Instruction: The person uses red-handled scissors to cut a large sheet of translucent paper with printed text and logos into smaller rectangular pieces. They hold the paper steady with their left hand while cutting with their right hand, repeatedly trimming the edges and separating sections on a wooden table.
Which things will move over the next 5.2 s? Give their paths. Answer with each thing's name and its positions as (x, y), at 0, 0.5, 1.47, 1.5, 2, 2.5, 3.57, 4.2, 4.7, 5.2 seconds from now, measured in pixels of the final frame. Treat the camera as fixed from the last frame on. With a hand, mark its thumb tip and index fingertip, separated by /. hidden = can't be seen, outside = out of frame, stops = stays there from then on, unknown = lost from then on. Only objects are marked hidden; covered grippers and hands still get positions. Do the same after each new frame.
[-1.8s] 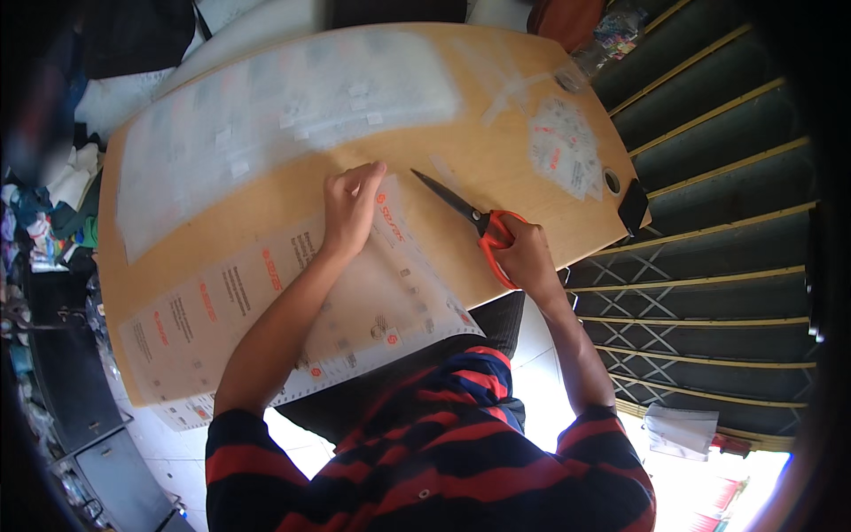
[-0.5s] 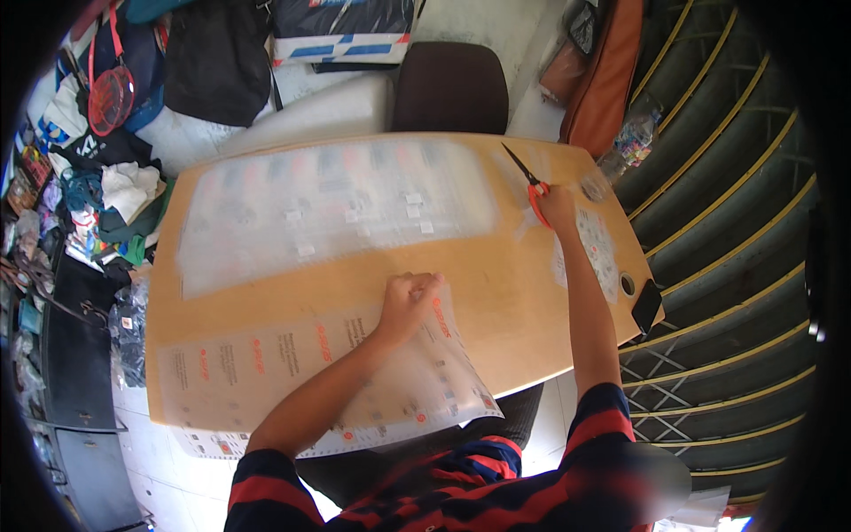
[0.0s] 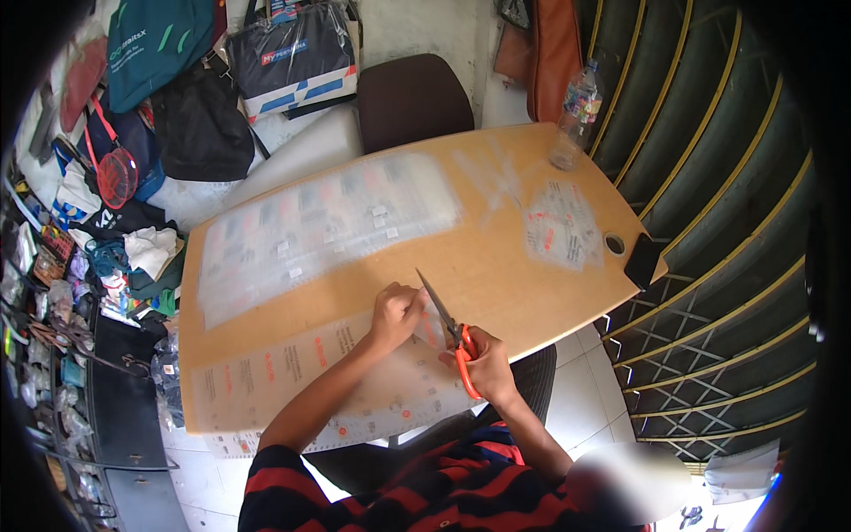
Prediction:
red-handled scissors: (455, 332) (572, 317) (512, 406) (515, 405) (525, 402) (531, 407) (521, 397) (523, 398) (517, 390) (510, 376)
large translucent printed sheet: (330, 383) (410, 410) (333, 346) (334, 345) (340, 353) (354, 359) (348, 369) stops
left hand: (428, 293)/(415, 311) (378, 378)/(375, 365) (288, 411)/(284, 407) (286, 417)/(283, 414) (456, 389)/(460, 357) (464, 380)/(471, 366) (479, 378)/(487, 366) stops
right hand: (443, 353)/(455, 345) (541, 333)/(559, 332) (510, 415)/(504, 430) (511, 414)/(506, 429) (523, 404)/(516, 434) (526, 414)/(525, 440) (519, 400)/(532, 439) (520, 399)/(530, 438) (514, 390)/(524, 430) (507, 378)/(519, 421)

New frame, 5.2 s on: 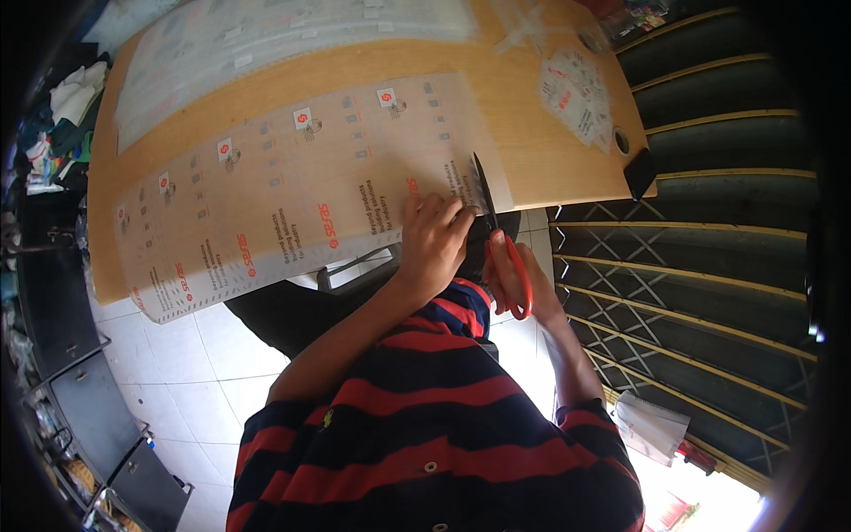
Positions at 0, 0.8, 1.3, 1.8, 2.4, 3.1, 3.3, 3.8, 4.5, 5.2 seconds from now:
red-handled scissors: (496, 229) (498, 216) (493, 200) (489, 197) (494, 188) (495, 179) (494, 175) (490, 164) (485, 149) (472, 122)
large translucent printed sheet: (295, 190) (294, 189) (292, 190) (288, 193) (279, 194) (273, 196) stops
left hand: (465, 220)/(475, 211) (465, 219)/(475, 214) (467, 219)/(475, 213) (445, 154)/(432, 123) (457, 166)/(444, 121) unknown
right hand: (496, 231)/(493, 285) (496, 212)/(505, 269) (494, 196)/(498, 251) (492, 189)/(496, 249) (497, 169)/(499, 240) (489, 164)/(496, 225) (492, 157)/(499, 220) (489, 147)/(498, 209) (483, 122)/(492, 192) (468, 100)/(476, 161)

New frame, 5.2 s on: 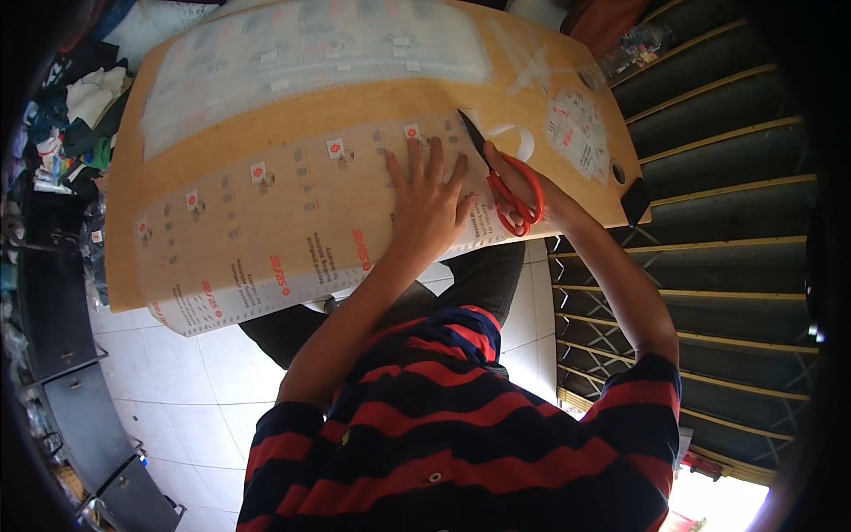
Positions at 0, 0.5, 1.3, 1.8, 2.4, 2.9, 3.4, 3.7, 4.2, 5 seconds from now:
red-handled scissors: (489, 160) (483, 154) (558, 168) (561, 166) (564, 166) (564, 163) (530, 261) (486, 327) (475, 312) (477, 301)
large translucent printed sheet: (315, 218) (316, 218) (374, 190) (374, 190) (374, 190) (358, 197) (339, 209) (340, 213) (330, 218) (330, 219)
thin translucent paper strip: (513, 132) (513, 132) (534, 112) (533, 69) stops
right hand: (487, 139)/(492, 195) (485, 148)/(496, 204) (577, 172)/(527, 198) (578, 174)/(527, 191) (577, 172)/(533, 193) (583, 173)/(529, 182) (556, 281)/(500, 294) (506, 337)/(472, 361) (487, 318)/(470, 354) (478, 300)/(474, 347)

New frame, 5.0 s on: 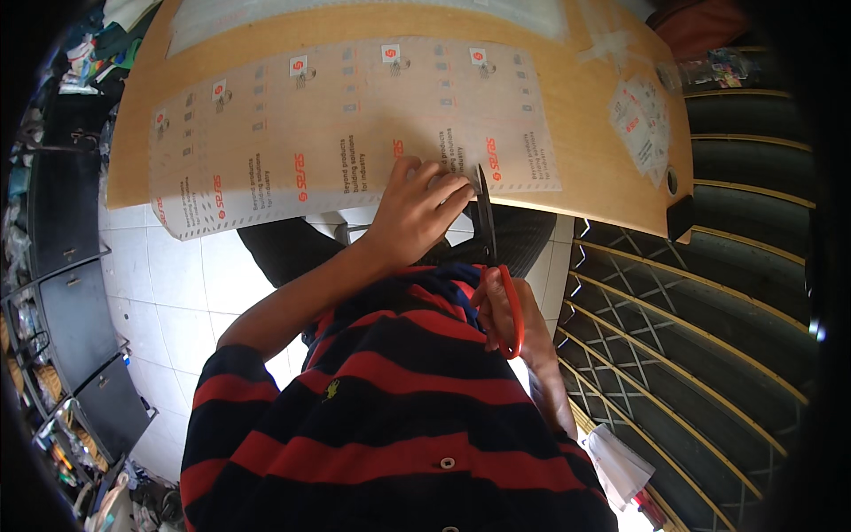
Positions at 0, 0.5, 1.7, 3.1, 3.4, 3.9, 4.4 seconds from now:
red-handled scissors: (493, 263) (490, 254) (493, 221) (492, 196) (494, 187) (497, 172) (498, 159)
large translucent printed sheet: (350, 132) (353, 136) (358, 146) (360, 142) (352, 140) (333, 142) (335, 141)
left hand: (449, 206)/(469, 190) (450, 209)/(472, 195) (458, 218)/(472, 208) (467, 146)/(456, 96) (471, 148)/(459, 99) stops
right hand: (496, 262)/(478, 312) (494, 255)/(475, 307) (496, 219)/(481, 279) (494, 184)/(474, 249) (500, 175)/(480, 246) (503, 161)/(487, 228) (501, 147)/(499, 224)

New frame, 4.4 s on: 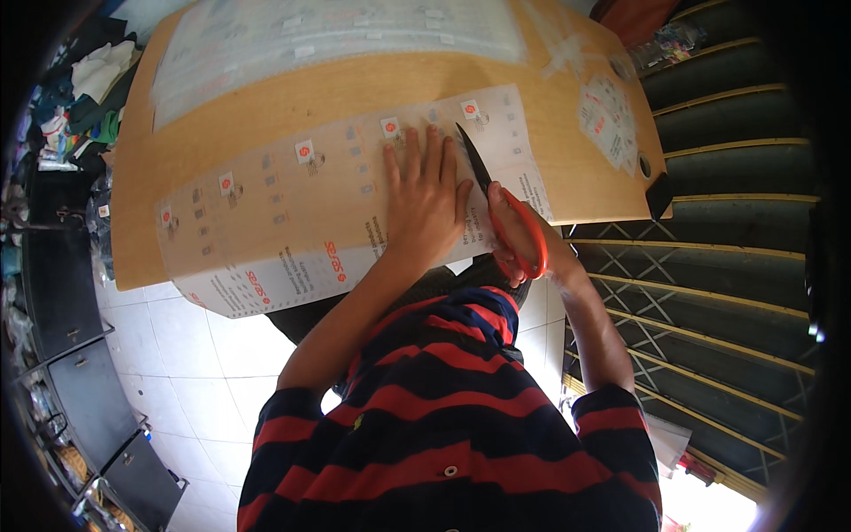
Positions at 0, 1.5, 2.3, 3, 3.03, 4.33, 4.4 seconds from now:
red-handled scissors: (489, 190) (476, 141) (572, 221) (533, 274) (531, 274) (523, 280) (523, 279)
large translucent printed sheet: (348, 203) (337, 209) (308, 151) (314, 144) stops
small paper piece with red lettering: hidden hidden (528, 188) (490, 181) (490, 182) (477, 184) (478, 184)
small paper piece with square logo and icons: hidden hidden (492, 115) (502, 130) (503, 130) (534, 177) (534, 179)
left hand: (464, 182)/(446, 142) (460, 182)/(443, 141) (386, 128)/(403, 89) (471, 200)/(482, 192) (475, 202)/(487, 193) (462, 223)/(482, 213) (463, 224)/(482, 214)
right hand: (491, 179)/(501, 247) (474, 133)/(497, 200) (586, 222)/(546, 259) (550, 285)/(510, 301) (546, 286)/(509, 302) (533, 280)/(510, 320) (533, 278)/(510, 319)

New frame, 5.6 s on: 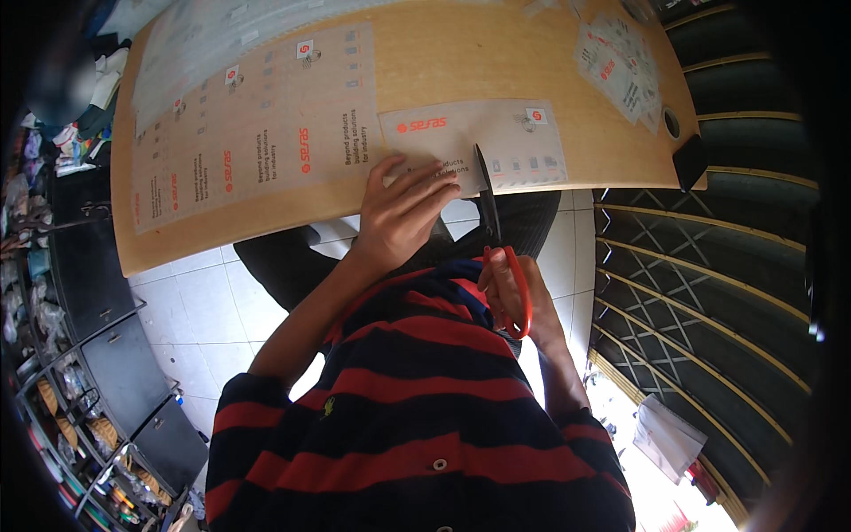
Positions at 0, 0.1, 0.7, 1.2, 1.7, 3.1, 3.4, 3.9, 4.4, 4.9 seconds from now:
red-handled scissors: (495, 243) (494, 243) (495, 222) (492, 208) (491, 195) (571, 241) (574, 257) (531, 256) (477, 267) (503, 273)
large translucent printed sheet: (250, 130) (250, 130) (250, 130) (250, 130) (250, 130) (250, 130) (250, 130) (250, 130) (309, 142) (335, 142)
small paper piece with red lettering: (431, 152) (430, 151) (439, 156) (438, 157) (432, 154) (637, 30) (611, 69) (616, 57) stops
small paper piece with square logo and icons: (523, 141) (522, 140) (528, 153) (526, 156) (524, 146) (646, 32) (613, 68) (617, 57) stops
left hand: (436, 197)/(452, 190) (437, 197)/(452, 191) (439, 201)/(452, 196) (439, 202)/(451, 199) (437, 200)/(452, 197) (579, 22)/(613, 14) (611, 85)/(633, 79) (440, 88)/(447, 46) (398, 119)/(363, 74) (413, 43)/(377, 19)
right hand: (500, 243)/(488, 295) (499, 240)/(486, 294) (495, 219)/(483, 275) (489, 208)/(477, 260) (483, 188)/(482, 249) (566, 242)/(537, 261) (577, 259)/(540, 275) (532, 288)/(504, 275) (470, 303)/(466, 281) (505, 296)/(487, 306)

